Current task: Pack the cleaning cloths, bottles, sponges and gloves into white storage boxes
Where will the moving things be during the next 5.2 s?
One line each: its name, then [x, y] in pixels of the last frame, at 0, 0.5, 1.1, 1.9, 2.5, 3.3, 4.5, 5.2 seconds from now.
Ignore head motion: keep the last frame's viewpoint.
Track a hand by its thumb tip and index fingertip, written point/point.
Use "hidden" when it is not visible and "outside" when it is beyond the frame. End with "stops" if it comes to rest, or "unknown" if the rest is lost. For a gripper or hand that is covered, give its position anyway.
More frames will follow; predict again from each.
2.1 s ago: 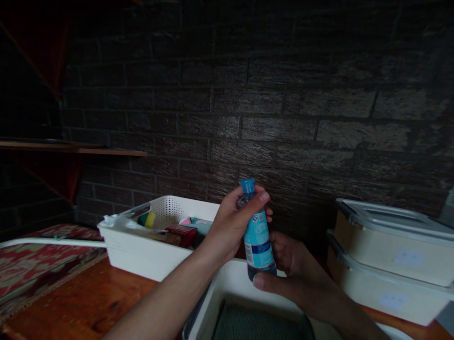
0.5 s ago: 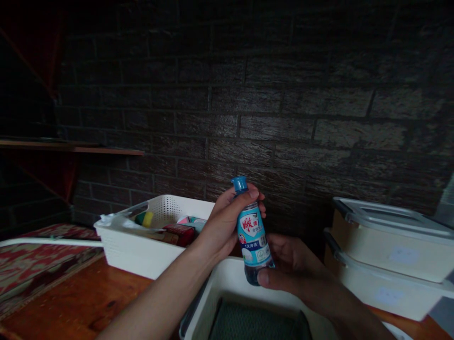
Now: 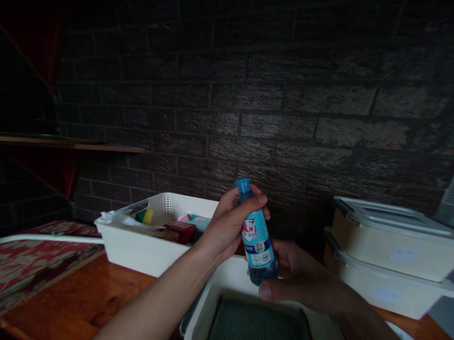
blue detergent bottle: [255, 234] [257, 235] [270, 227] [284, 243] [288, 264] [287, 258] [275, 230] [272, 219]
left hand: [267, 197]/[260, 193] [268, 195]/[262, 193] [302, 250]/[297, 231] [313, 281]/[317, 232] [307, 291]/[325, 258] [305, 290]/[319, 250] [291, 237]/[284, 202] [274, 201]/[276, 201]
right hand: [262, 303]/[246, 258] [263, 302]/[250, 260] [264, 269]/[259, 253] [274, 253]/[270, 230] [274, 248]/[271, 211] [275, 254]/[267, 221] [274, 267]/[262, 247] [285, 250]/[265, 230]

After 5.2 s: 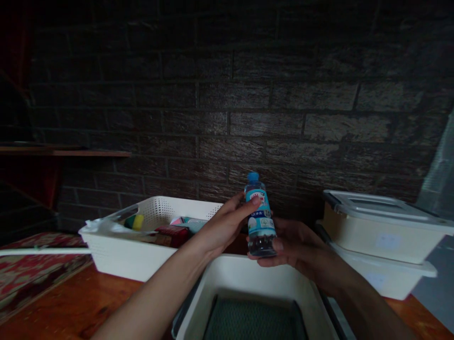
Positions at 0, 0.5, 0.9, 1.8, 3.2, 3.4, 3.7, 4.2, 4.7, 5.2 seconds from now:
blue detergent bottle: [260, 217] [263, 217] [264, 217] [258, 231] [263, 304] [263, 300] [262, 307] [266, 304] [262, 307] [258, 311]
left hand: [261, 198]/[265, 198] [258, 197]/[264, 207] [255, 198]/[262, 210] [265, 210]/[271, 222] [251, 326]/[255, 310] [250, 312]/[262, 304] unknown
right hand: [272, 246]/[254, 228] [279, 218]/[261, 227] [281, 216]/[263, 225] [287, 220]/[286, 231] [280, 319]/[271, 297] [281, 311]/[275, 303] [282, 304]/[279, 306] [281, 312]/[283, 326] [277, 319]/[280, 308] [278, 291]/[286, 296]

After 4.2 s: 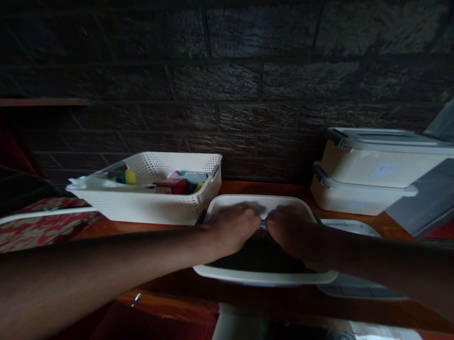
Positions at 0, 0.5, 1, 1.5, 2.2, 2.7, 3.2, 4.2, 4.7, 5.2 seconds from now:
left hand: [242, 228]/[250, 232] [243, 230]/[249, 225] [241, 220]/[243, 210] [209, 236]/[212, 207] [203, 243]/[207, 210] [200, 249]/[202, 213] [200, 245]/[205, 211] [134, 175]/[149, 166] [98, 167]/[110, 169] [111, 186]/[113, 180]
right hand: [276, 232]/[277, 240] [272, 237]/[275, 230] [274, 218]/[281, 221] [311, 246]/[311, 212] [325, 251]/[319, 219] unknown

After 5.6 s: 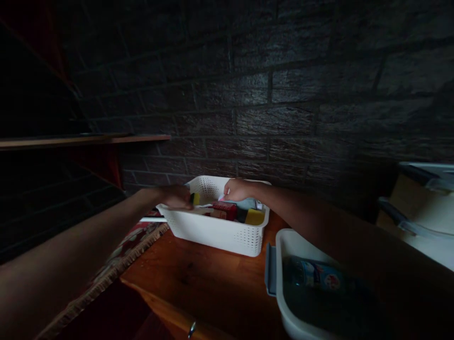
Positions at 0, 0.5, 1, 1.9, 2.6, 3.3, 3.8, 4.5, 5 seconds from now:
yellow and green sponge: [194, 199] [193, 199] [216, 176] [371, 189] [385, 182] [389, 187] [397, 190] [390, 192] [394, 193]
left hand: [193, 206]/[189, 203] [196, 200]/[198, 195] [216, 174]/[218, 170] [373, 177]/[369, 173] [373, 190]/[370, 163] [381, 191]/[369, 162] [382, 200]/[376, 164] [377, 198]/[380, 176] [382, 209]/[382, 179]
right hand: [223, 200]/[227, 198] [220, 207]/[225, 205] [238, 187]/[238, 181] [397, 170]/[361, 169] [415, 189]/[373, 170] [431, 190]/[379, 169] [427, 203]/[396, 168] [417, 202]/[389, 173] [428, 191]/[397, 182]

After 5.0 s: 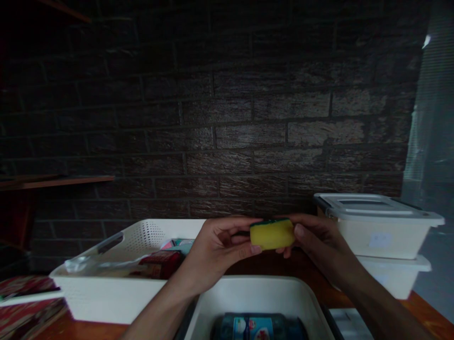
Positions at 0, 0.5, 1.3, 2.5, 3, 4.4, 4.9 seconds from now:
yellow and green sponge: [272, 234] [270, 237] [265, 235] [262, 233] [263, 239] [268, 234] [264, 243]
left hand: [262, 251]/[263, 222] [262, 251]/[264, 221] [267, 256]/[261, 220] [258, 235]/[257, 214] [253, 222]/[259, 219] [266, 245]/[262, 217] [258, 234]/[262, 227]
right hand: [292, 230]/[277, 222] [288, 243]/[280, 225] [276, 247]/[269, 224] [275, 253]/[270, 216] [276, 262]/[265, 224] [281, 231]/[269, 218] [275, 242]/[264, 227]

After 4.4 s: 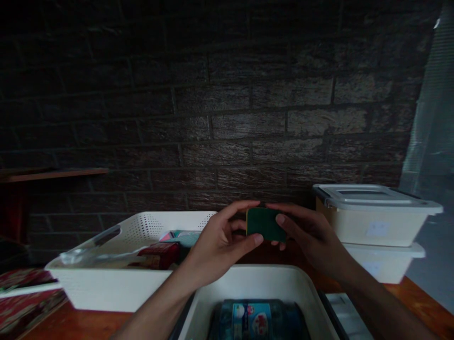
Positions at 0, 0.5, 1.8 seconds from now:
yellow and green sponge: [266, 224] [262, 233] [265, 238]
left hand: [264, 235]/[260, 207] [256, 224]/[260, 217] [263, 244]/[261, 222]
right hand: [280, 220]/[268, 208] [273, 232]/[263, 217] [275, 241]/[270, 225]

